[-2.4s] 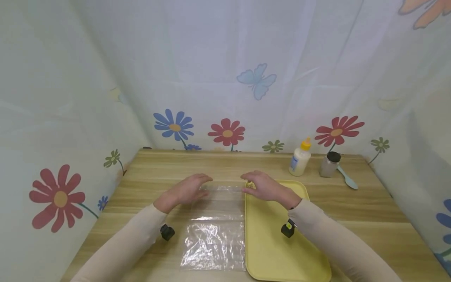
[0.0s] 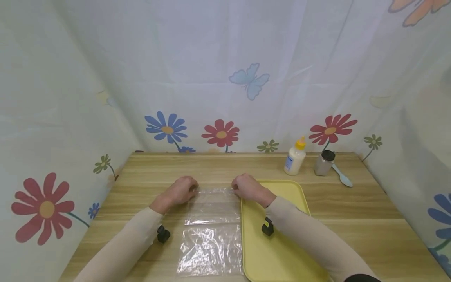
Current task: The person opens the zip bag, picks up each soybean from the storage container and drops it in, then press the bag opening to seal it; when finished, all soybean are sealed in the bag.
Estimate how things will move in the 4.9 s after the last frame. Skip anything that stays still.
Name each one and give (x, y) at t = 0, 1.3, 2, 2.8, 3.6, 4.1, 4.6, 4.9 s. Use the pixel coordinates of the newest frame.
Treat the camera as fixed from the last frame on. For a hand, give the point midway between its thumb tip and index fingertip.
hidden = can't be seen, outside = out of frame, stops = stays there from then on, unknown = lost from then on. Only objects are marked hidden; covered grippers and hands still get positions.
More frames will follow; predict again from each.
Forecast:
clear plastic zip bag: (212, 227) (212, 228) (212, 231) (213, 234) (214, 231) (215, 228) (219, 225) (224, 225)
right hand: (231, 191) (230, 190) (229, 191) (231, 190) (236, 189) (240, 188) (250, 189) (257, 189)

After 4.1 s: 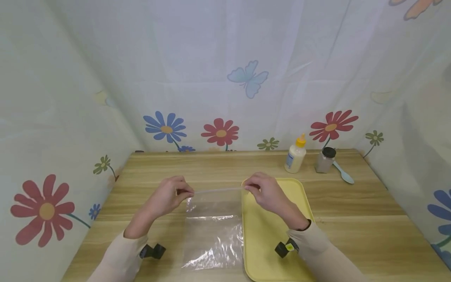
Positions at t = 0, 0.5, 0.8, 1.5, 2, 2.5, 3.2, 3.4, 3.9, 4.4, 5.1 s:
clear plastic zip bag: (215, 227) (219, 225) (223, 224) (234, 225) (242, 226) (250, 224) (248, 226) (248, 228) (246, 228) (244, 228) (249, 233)
left hand: (191, 194) (194, 195) (199, 195) (207, 196) (214, 197) (220, 199) (220, 202) (219, 203) (220, 205) (220, 206) (227, 209)
right hand: (240, 187) (250, 188) (256, 188) (272, 192) (283, 193) (277, 193) (257, 196) (256, 199) (255, 205) (254, 208) (252, 209)

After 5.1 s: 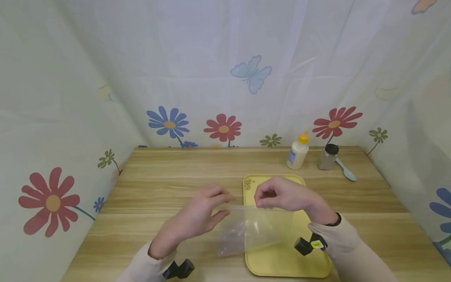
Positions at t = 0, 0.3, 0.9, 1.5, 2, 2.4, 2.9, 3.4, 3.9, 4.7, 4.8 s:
clear plastic zip bag: (250, 228) (251, 228) (251, 227) (255, 218) (260, 217) (260, 217) (260, 221) stops
left hand: (229, 204) (242, 206) (245, 204) (250, 218) (255, 233) (255, 242) (253, 235) (241, 208) (237, 209) (234, 213) (234, 213)
right hand: (254, 204) (252, 202) (250, 203) (254, 189) (256, 185) (255, 181) (253, 186) stops

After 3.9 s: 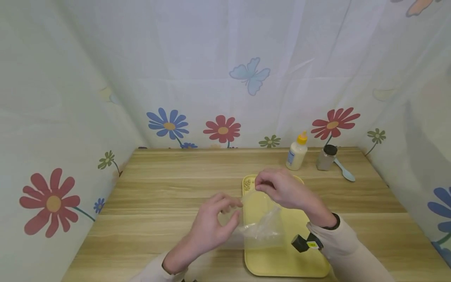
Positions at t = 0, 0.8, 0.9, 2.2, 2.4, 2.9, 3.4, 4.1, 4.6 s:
clear plastic zip bag: (256, 222) (257, 220) (257, 220) (228, 203) (224, 200) (218, 198) stops
left hand: (236, 208) (232, 212) (233, 212) (207, 196) (203, 193) (196, 188) (196, 189) (198, 189) (200, 190)

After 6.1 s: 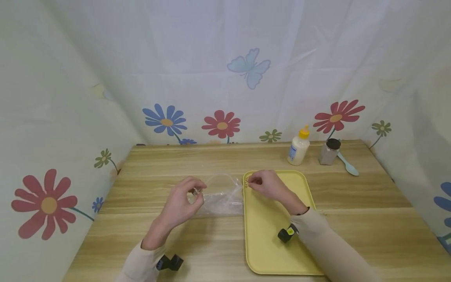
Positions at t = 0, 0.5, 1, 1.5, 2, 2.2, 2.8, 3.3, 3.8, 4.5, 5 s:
small yellow soybean: (249, 184) (251, 183) (249, 181) (243, 182) (237, 186) hidden hidden hidden hidden hidden hidden
right hand: (244, 184) (246, 183) (245, 181) (240, 184) (234, 187) (233, 188) (239, 183) (243, 180) (241, 181) (241, 183) (241, 185)

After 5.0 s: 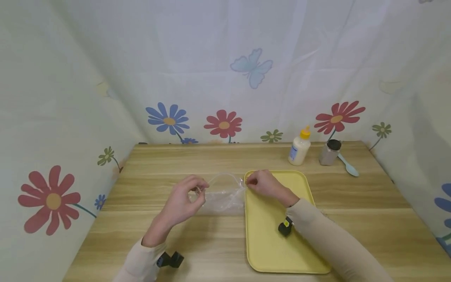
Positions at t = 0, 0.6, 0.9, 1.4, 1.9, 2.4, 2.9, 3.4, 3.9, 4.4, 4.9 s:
small yellow soybean: hidden hidden hidden hidden (248, 185) (250, 180) (249, 175) (244, 174) (238, 177) (231, 180) hidden
right hand: (242, 184) (242, 185) (242, 185) (243, 186) (244, 183) (246, 178) (245, 175) (241, 174) (234, 177) (227, 181) (229, 179)

